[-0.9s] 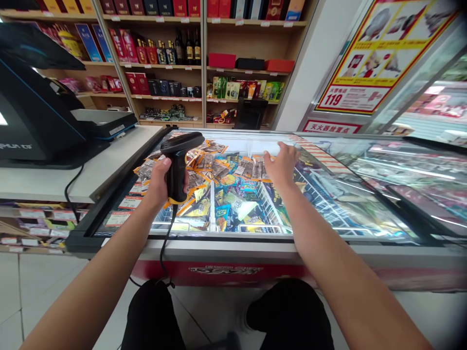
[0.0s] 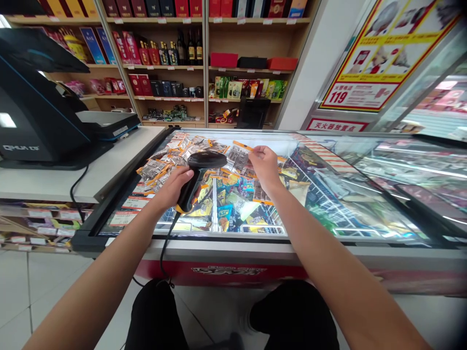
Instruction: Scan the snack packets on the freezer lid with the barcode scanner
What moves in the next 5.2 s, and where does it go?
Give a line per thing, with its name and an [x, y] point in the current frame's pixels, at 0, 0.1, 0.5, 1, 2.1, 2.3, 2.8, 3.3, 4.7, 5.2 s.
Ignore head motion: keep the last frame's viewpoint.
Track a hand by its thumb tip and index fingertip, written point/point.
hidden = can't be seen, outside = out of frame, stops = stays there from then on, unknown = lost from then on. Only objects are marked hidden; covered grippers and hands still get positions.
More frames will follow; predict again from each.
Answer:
black barcode scanner: [197, 174] [197, 175] [197, 174] [195, 172] [197, 173] [198, 173] [196, 174] [175, 159] stops
orange-edged snack packet: [239, 157] [238, 158] [237, 161] [253, 169] hidden hidden hidden hidden hidden hidden
orange-edged snack packet: hidden hidden hidden hidden [221, 177] [232, 171] [237, 159] [258, 165] hidden hidden
left hand: [195, 171]/[193, 182] [196, 171]/[193, 182] [194, 171]/[200, 179] [192, 169]/[196, 177] [195, 169]/[198, 179] [195, 169]/[197, 180] [192, 167]/[203, 180] [168, 153]/[183, 162] [169, 155]/[184, 165] [168, 152]/[182, 164]
right hand: [248, 154]/[252, 152] [248, 154]/[252, 152] [245, 154]/[250, 154] [247, 165]/[254, 155] [222, 176]/[224, 173] [228, 178]/[233, 163] [229, 167]/[240, 141] [248, 159]/[256, 144] [249, 157]/[254, 156] [195, 156]/[200, 163]

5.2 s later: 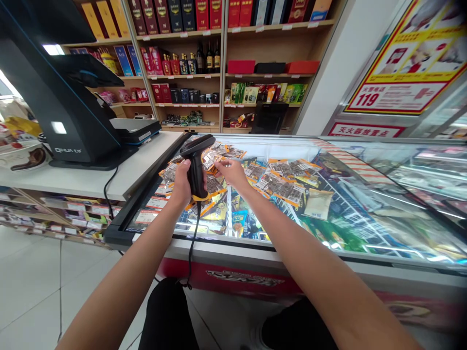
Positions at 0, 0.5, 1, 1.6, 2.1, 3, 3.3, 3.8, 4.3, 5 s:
black barcode scanner: [196, 162] [207, 171] [214, 185] [203, 171] [201, 169] [212, 180] [211, 181] [213, 181] [194, 165] [197, 166]
orange-edged snack packet: [212, 160] [243, 152] [245, 161] [267, 169] hidden hidden hidden hidden hidden hidden
left hand: [191, 157]/[202, 168] [203, 165]/[211, 178] [214, 182]/[208, 190] [201, 166]/[209, 173] [196, 163]/[206, 170] [210, 175]/[209, 188] [212, 176]/[207, 188] [212, 177]/[207, 188] [190, 159]/[202, 167] [193, 160]/[204, 169]
right hand: [213, 161]/[217, 168] [254, 145]/[253, 149] [251, 147]/[252, 151] [262, 157]/[268, 149] [262, 173]/[261, 172] [243, 156]/[248, 156] [243, 157]/[248, 157] [244, 156]/[247, 156] [238, 167]/[242, 165] [224, 184]/[227, 176]

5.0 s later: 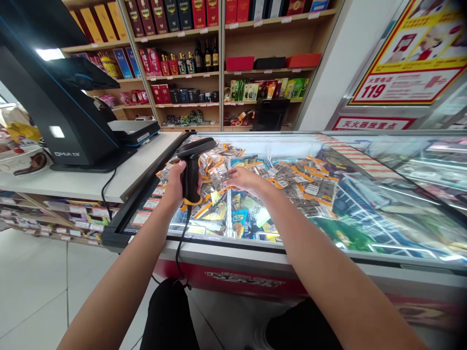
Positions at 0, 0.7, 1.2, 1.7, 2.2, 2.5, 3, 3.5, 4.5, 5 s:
black barcode scanner: [192, 166] [209, 181] [183, 162] [188, 163] [206, 179] [206, 177] [203, 173] [186, 163] [206, 176] [207, 177]
orange-edged snack packet: [220, 177] [237, 152] hidden hidden hidden hidden hidden hidden hidden hidden
orange-edged snack packet: hidden hidden hidden [209, 162] [244, 158] [242, 159] [238, 162] hidden hidden hidden
left hand: [187, 159]/[199, 169] [210, 178]/[204, 190] [177, 155]/[192, 164] [183, 156]/[196, 166] [207, 176]/[207, 186] [205, 174]/[202, 183] [200, 169]/[200, 179] [180, 156]/[192, 168] [208, 171]/[207, 182] [207, 170]/[211, 179]
right hand: [222, 184]/[225, 175] [241, 153]/[241, 155] [253, 164]/[258, 150] [220, 165]/[216, 166] [249, 147]/[246, 140] [248, 146]/[246, 139] [245, 148]/[240, 146] [242, 161]/[237, 158] [237, 161]/[238, 153] [232, 162]/[236, 152]

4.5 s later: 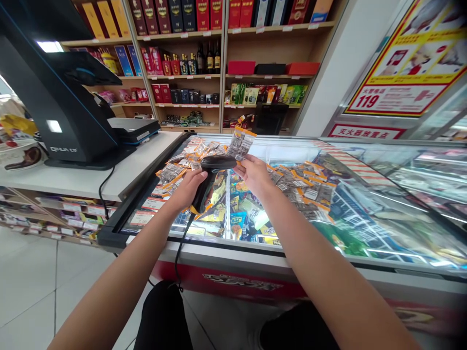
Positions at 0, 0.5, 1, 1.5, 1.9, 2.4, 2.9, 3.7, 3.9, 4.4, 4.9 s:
black barcode scanner: [209, 177] [209, 178] [189, 164] [194, 165] [195, 166] [210, 182] [206, 176] [195, 165] [197, 167] [210, 182] [185, 161]
orange-edged snack packet: [240, 145] [235, 147] [248, 159] [259, 171] [259, 171] hidden hidden hidden hidden hidden hidden
orange-edged snack packet: hidden hidden hidden [211, 171] [216, 167] [241, 158] [250, 163] hidden hidden hidden hidden
orange-edged snack packet: hidden hidden hidden hidden hidden hidden hidden [211, 180] [217, 173] [239, 158] hidden
left hand: [211, 172]/[209, 183] [209, 171]/[213, 180] [185, 157]/[196, 167] [189, 156]/[201, 166] [193, 158]/[202, 168] [212, 178]/[206, 189] [205, 171]/[207, 180] [191, 158]/[201, 169] [194, 162]/[203, 172] [212, 178]/[207, 189] [177, 153]/[195, 164]

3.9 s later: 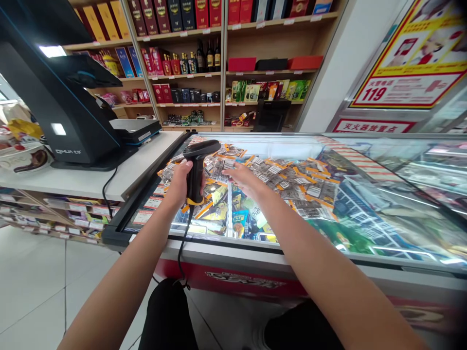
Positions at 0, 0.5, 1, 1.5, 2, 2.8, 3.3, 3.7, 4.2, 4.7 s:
black barcode scanner: [197, 166] [211, 181] [185, 160] [184, 160] [187, 161] [201, 171] [202, 170] [201, 170] [203, 170] [206, 173]
orange-edged snack packet: [218, 171] [239, 156] hidden hidden hidden hidden hidden hidden hidden hidden
orange-edged snack packet: hidden hidden hidden [200, 194] [221, 156] [247, 152] hidden hidden hidden hidden
orange-edged snack packet: hidden hidden hidden hidden hidden hidden hidden hidden [220, 169] [234, 151]
left hand: [194, 161]/[203, 171] [212, 177]/[207, 187] [177, 152]/[195, 163] [173, 149]/[196, 157] [181, 155]/[196, 166] [199, 165]/[207, 172] [199, 164]/[206, 174] [199, 164]/[205, 172] [199, 163]/[203, 174] [205, 166]/[207, 175]
right hand: [220, 171]/[223, 167] [236, 156]/[241, 158] [245, 158]/[248, 152] [192, 199]/[198, 199] [221, 165]/[225, 159] [253, 159]/[255, 151] [222, 178]/[222, 173] [247, 171]/[251, 171] [227, 170]/[224, 171] [233, 167]/[236, 157]

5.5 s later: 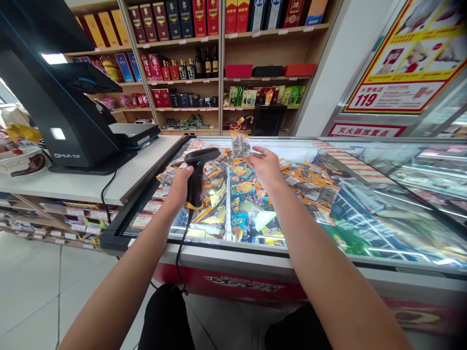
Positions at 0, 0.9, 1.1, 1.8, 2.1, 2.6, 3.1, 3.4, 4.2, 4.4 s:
black barcode scanner: [198, 172] [197, 171] [202, 175] [202, 186] [195, 177] [193, 174] [197, 174] [198, 176] [203, 183] [200, 178]
orange-edged snack packet: hidden [214, 174] [220, 176] [226, 176] hidden hidden hidden hidden hidden hidden
orange-edged snack packet: hidden hidden hidden hidden [217, 179] [249, 173] hidden hidden hidden hidden
orange-edged snack packet: hidden [232, 155] [232, 155] [232, 155] [232, 155] [232, 155] [224, 157] [222, 175] [225, 187] [229, 184]
left hand: [195, 166]/[203, 174] [194, 164]/[201, 173] [201, 168]/[204, 180] [205, 179]/[200, 190] [195, 168]/[198, 179] [191, 165]/[196, 174] [197, 167]/[199, 176] [197, 168]/[199, 178] [205, 174]/[206, 187] [199, 169]/[204, 180]
right hand: [248, 159]/[250, 148] [217, 175]/[220, 169] [227, 169]/[222, 166] [235, 175]/[230, 174] [222, 175]/[217, 171] [242, 169]/[247, 169] [226, 163]/[230, 164] [231, 178]/[223, 180] [236, 185]/[223, 188] [237, 184]/[231, 190]

